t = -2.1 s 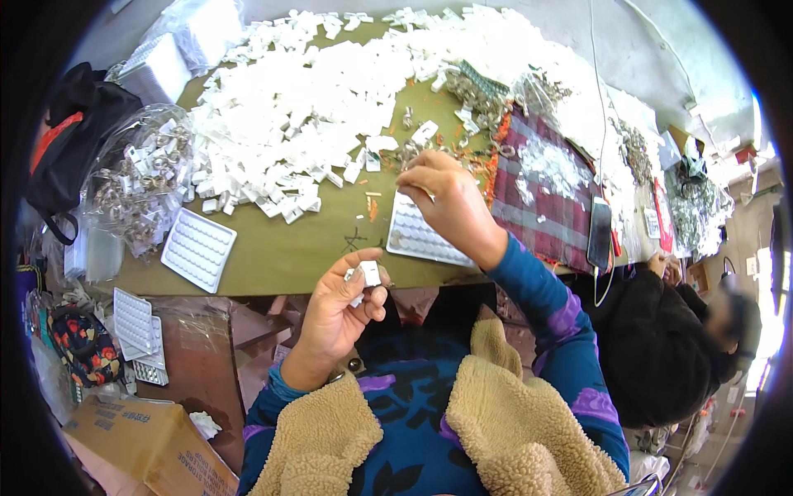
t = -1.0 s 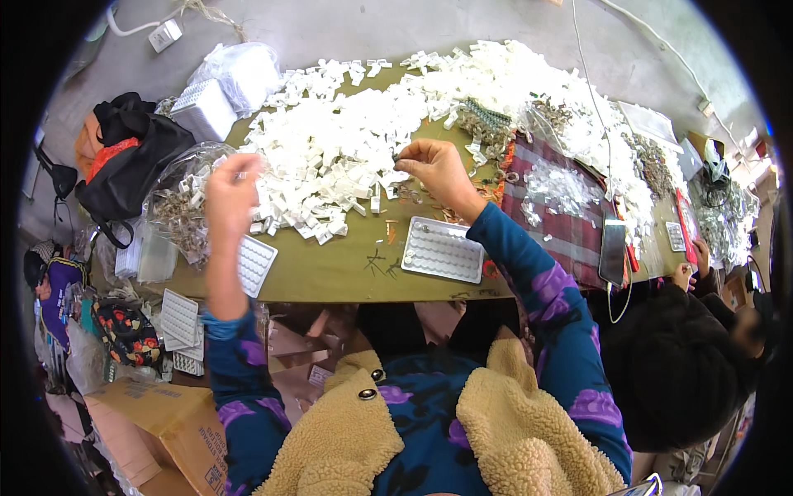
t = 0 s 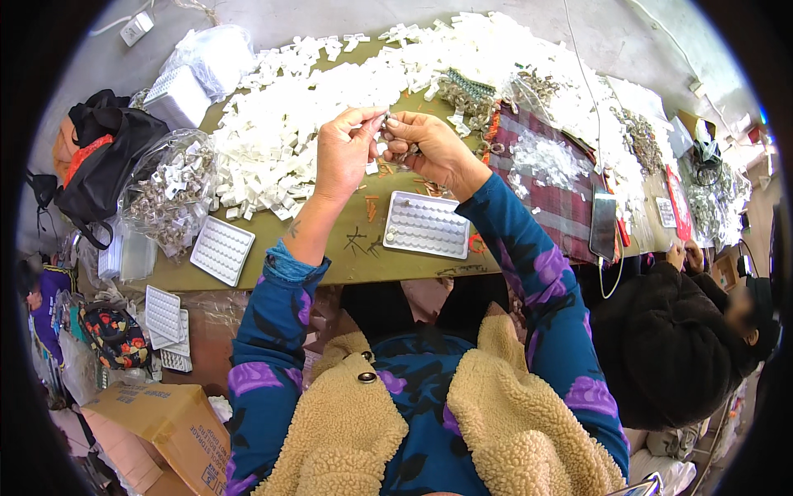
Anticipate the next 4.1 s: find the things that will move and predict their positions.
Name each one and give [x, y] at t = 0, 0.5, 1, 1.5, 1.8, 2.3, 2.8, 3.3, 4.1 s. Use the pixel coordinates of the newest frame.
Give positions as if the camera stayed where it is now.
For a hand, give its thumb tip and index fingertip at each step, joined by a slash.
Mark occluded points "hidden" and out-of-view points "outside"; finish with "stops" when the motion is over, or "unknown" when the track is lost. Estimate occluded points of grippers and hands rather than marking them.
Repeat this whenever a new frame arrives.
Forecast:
white hinged plastic battery case: hidden hidden [370, 121] [355, 186] [330, 217] [312, 223] [315, 231] [312, 230] [297, 240]
coiled LED wire with green circuit board: [389, 131] [428, 146] [416, 154] [364, 197] [342, 223] [331, 231] [331, 238] [330, 241] [356, 245]
left hand: [380, 120]/[385, 114] [371, 156]/[370, 149] [375, 129]/[372, 121] [352, 200]/[350, 194] [350, 235]/[351, 222] [318, 233]/[324, 221] [315, 240]/[323, 234] [315, 239]/[319, 234] [304, 241]/[303, 235]
right hand: [390, 119]/[383, 125] [428, 129]/[428, 129] [417, 143]/[416, 144] [363, 181]/[359, 180] [338, 212]/[336, 209] [336, 231]/[337, 230] [337, 242]/[339, 240] [334, 253]/[329, 239] [334, 244]/[332, 235]

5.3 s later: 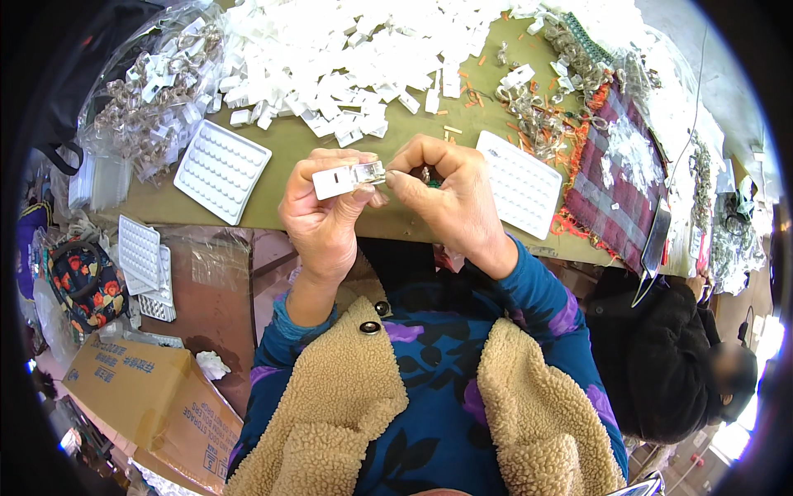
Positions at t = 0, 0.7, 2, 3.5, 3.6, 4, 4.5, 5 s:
white hinged plastic battery case: [347, 179] [387, 143] [398, 150] [412, 154] [413, 156] [402, 152] [389, 160] [420, 148]
coiled LED wire with green circuit board: [429, 176] hidden [439, 175] [430, 194] [436, 196] [432, 189] [429, 181] [437, 190]
left hand: [366, 183]/[353, 167] [379, 165]/[387, 144] [392, 167]/[404, 140] [393, 172]/[412, 157] [392, 171]/[411, 157] [399, 170]/[410, 159] [388, 166]/[401, 153] [404, 167]/[421, 153]
right hand: [392, 178]/[396, 174] [405, 171]/[402, 166] [502, 179]/[502, 163] [433, 181]/[424, 161] [442, 173]/[434, 148] [472, 176]/[470, 147] [464, 212]/[471, 203] [443, 174]/[444, 163]

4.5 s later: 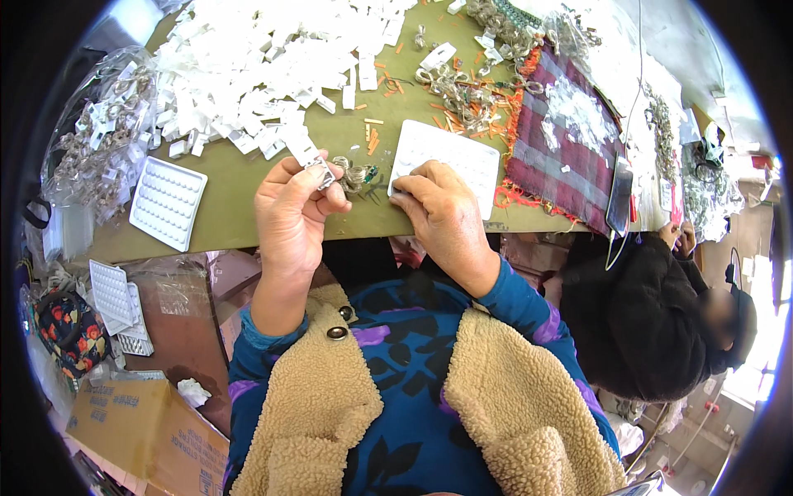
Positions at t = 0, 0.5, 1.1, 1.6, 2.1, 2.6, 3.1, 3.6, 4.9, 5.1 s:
white hinged plastic battery case: [312, 164] [338, 145] [336, 157] [338, 149] [334, 148] [322, 146] stops
left hand: [311, 169]/[323, 154] [326, 168]/[343, 151] [331, 169]/[347, 156] [339, 164]/[354, 160] [321, 166]/[341, 163] [318, 156]/[332, 150] [327, 159]/[340, 157] [319, 162]/[334, 153] stops
right hand: [400, 201]/[405, 191] [364, 166]/[361, 155] [355, 176]/[334, 148] [363, 186]/[344, 170] [353, 164]/[344, 134] [365, 179]/[352, 134] [348, 151]/[345, 135] [342, 168]/[342, 159] [351, 188]/[345, 168] [352, 187]/[344, 170]

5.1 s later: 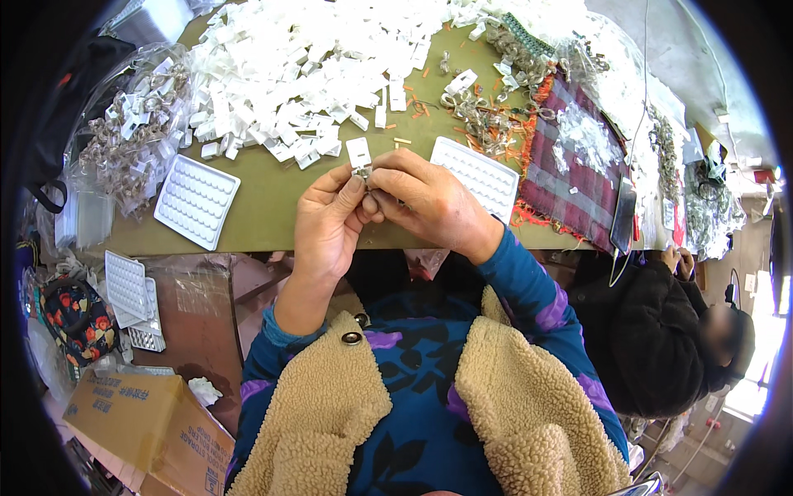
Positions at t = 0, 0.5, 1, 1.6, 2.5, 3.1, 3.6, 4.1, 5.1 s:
white hinged plastic battery case: [359, 159] [357, 161] [361, 161] [363, 162] [356, 167] [322, 169] [320, 169] [326, 173] [335, 173]
coiled LED wire with green circuit board: hidden hidden [387, 203] [382, 204] [370, 205] [353, 184] [353, 182] [362, 182] [369, 184]
left hand: [352, 179]/[366, 162] [347, 181]/[360, 165] [355, 181]/[361, 162] [347, 177]/[358, 164] [331, 163]/[349, 169] [305, 158]/[327, 151] [298, 159]/[326, 149] [303, 162]/[330, 151] [314, 162]/[337, 150]
right hand: [382, 201]/[377, 184] [383, 195]/[374, 180] [378, 179]/[378, 177] [364, 178]/[368, 165] [367, 197]/[366, 167] [470, 202]/[482, 181] [542, 183]/[545, 178] [564, 179]/[561, 178] [566, 172]/[566, 171]

